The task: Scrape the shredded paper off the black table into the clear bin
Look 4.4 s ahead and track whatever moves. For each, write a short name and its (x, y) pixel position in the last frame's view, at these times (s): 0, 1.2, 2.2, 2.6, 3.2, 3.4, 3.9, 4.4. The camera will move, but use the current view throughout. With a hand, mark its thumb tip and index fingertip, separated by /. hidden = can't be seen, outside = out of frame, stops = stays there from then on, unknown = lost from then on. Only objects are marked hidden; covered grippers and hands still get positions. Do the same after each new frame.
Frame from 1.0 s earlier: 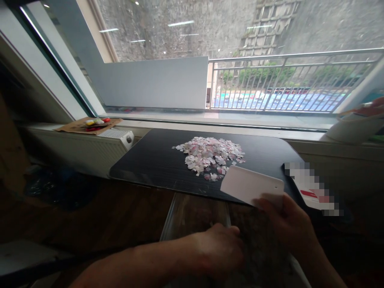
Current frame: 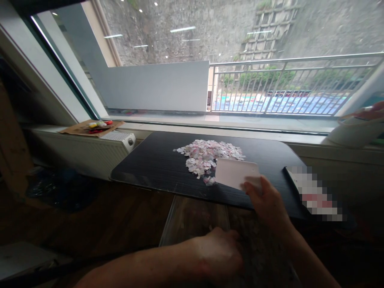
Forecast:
white plastic scraper: (238, 174) (242, 172) (224, 173) (219, 174) (237, 181) (238, 182) (234, 171) (236, 177)
right hand: (248, 182)/(248, 182) (246, 181)/(246, 178) (234, 181)/(235, 183) (232, 181)/(234, 184) (247, 188)/(248, 190) (248, 188)/(249, 190) (242, 178)/(244, 180) (244, 183)/(246, 186)

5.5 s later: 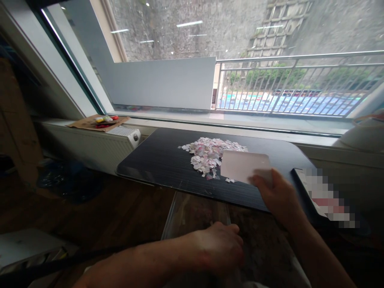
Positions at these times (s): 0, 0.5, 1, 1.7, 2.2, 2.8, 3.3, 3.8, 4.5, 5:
white plastic scraper: (246, 167) (238, 171) (242, 179) (241, 179) (241, 181) (239, 179) (237, 182) (247, 173) (285, 200) (275, 200)
clear plastic bin: (232, 238) (231, 237) (231, 237) (231, 238) (231, 238) (231, 237) (231, 238) (230, 238) (259, 254) (256, 252)
left hand: (225, 267)/(227, 269) (222, 269)/(226, 269) (225, 266)/(227, 267) (224, 266)/(226, 267) (224, 265)/(226, 267) (226, 265)/(227, 268) (226, 266)/(227, 267) (224, 264)/(227, 266) (256, 286)/outside (250, 272)/(253, 280)
right hand: (252, 176)/(254, 177) (249, 178)/(249, 179) (251, 185)/(251, 187) (252, 186)/(253, 188) (250, 187)/(250, 189) (247, 185)/(245, 184) (248, 188)/(248, 188) (257, 180)/(256, 179) (293, 214)/(295, 213) (285, 210)/(287, 213)

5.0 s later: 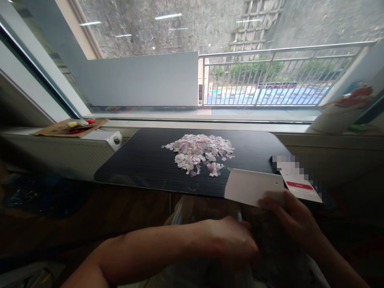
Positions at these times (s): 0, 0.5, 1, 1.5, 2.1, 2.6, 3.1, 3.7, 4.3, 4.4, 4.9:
white plastic scraper: (255, 188) (252, 186) (238, 172) (239, 161) (242, 163) (238, 167) (240, 165) (236, 168) (241, 177) (241, 174) (239, 172)
clear plastic bin: (240, 240) (236, 238) (218, 231) (206, 229) (200, 230) (200, 231) (200, 232) (206, 234) (225, 233) stops
left hand: (235, 260)/(239, 266) (232, 265)/(236, 266) (221, 273)/(213, 271) (208, 263)/(202, 262) (198, 259)/(196, 258) (197, 259)/(196, 258) (198, 259)/(195, 257) (207, 263)/(203, 265) (221, 266)/(222, 265) stops
right hand: (263, 197)/(266, 199) (262, 192)/(259, 191) (245, 180)/(247, 178) (243, 168)/(246, 167) (247, 169)/(251, 165) (246, 172)/(247, 168) (249, 172)/(249, 168) (246, 172)/(245, 168) (251, 184)/(252, 183) (250, 182)/(252, 182) (250, 181)/(251, 179)

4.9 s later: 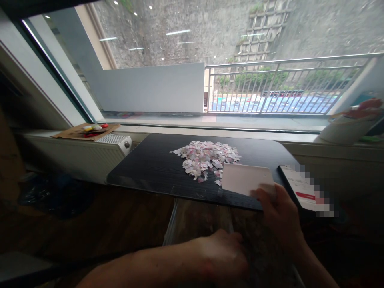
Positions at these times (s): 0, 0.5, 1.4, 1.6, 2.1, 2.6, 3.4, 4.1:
white plastic scraper: (248, 180) (241, 186) (225, 173) (223, 168) (216, 167) (247, 168) (236, 170) (258, 185)
clear plastic bin: (232, 243) (233, 243) (233, 239) (233, 238) (232, 238) (230, 239) (229, 240) (222, 244)
left hand: (228, 276)/(230, 277) (232, 279)/(232, 276) (232, 279)/(230, 278) (234, 281)/(230, 280) (230, 277)/(229, 279) (226, 273)/(228, 276) (224, 277)/(226, 276) (216, 267)/(217, 267)
right hand: (259, 190)/(260, 188) (252, 192)/(253, 191) (234, 178)/(235, 174) (233, 173)/(233, 170) (228, 173)/(228, 169) (255, 174)/(255, 171) (251, 176)/(250, 173) (272, 191)/(271, 186)

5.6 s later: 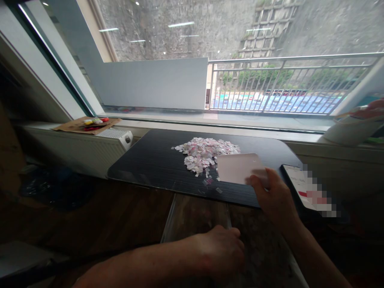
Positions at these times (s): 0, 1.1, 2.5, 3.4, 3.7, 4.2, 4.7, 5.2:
white plastic scraper: (241, 169) (247, 174) (250, 179) (241, 180) (238, 182) (262, 181) (274, 189) (267, 189)
clear plastic bin: (231, 238) (229, 240) (229, 240) (230, 239) (230, 239) (228, 241) (219, 243) (213, 245)
left hand: (225, 277)/(226, 273) (224, 273)/(226, 273) (224, 274)/(225, 272) (224, 273)/(226, 272) (223, 275)/(225, 273) (221, 273)/(222, 272) (214, 264)/(214, 264) (206, 270)/(206, 271)
right hand: (250, 176)/(250, 174) (260, 181)/(260, 178) (263, 184)/(262, 181) (253, 186)/(253, 184) (248, 187)/(249, 185) (273, 189)/(276, 189) (289, 197)/(289, 195) (278, 195)/(279, 195)

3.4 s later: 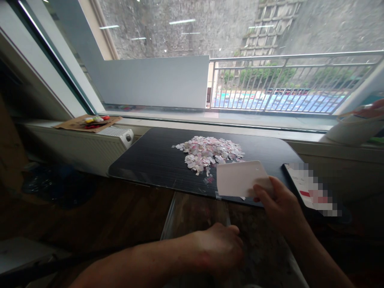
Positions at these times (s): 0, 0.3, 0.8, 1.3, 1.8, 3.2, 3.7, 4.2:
white plastic scraper: (242, 178) (239, 180) (264, 180) (275, 188) (268, 188) (228, 165) (227, 170) (219, 174)
clear plastic bin: (230, 237) (231, 237) (228, 239) (219, 241) (213, 243) (221, 231) (224, 232) (229, 233)
left hand: (224, 270)/(226, 269) (223, 272)/(225, 270) (221, 270)/(222, 268) (214, 261)/(214, 261) (206, 267)/(206, 267) (224, 270)/(220, 269) unknown
right hand: (254, 184)/(254, 183) (249, 186)/(250, 184) (275, 188)/(277, 188) (291, 196)/(291, 194) (279, 194)/(281, 194) (241, 173)/(240, 168) (240, 177)/(238, 172) (233, 179)/(231, 175)

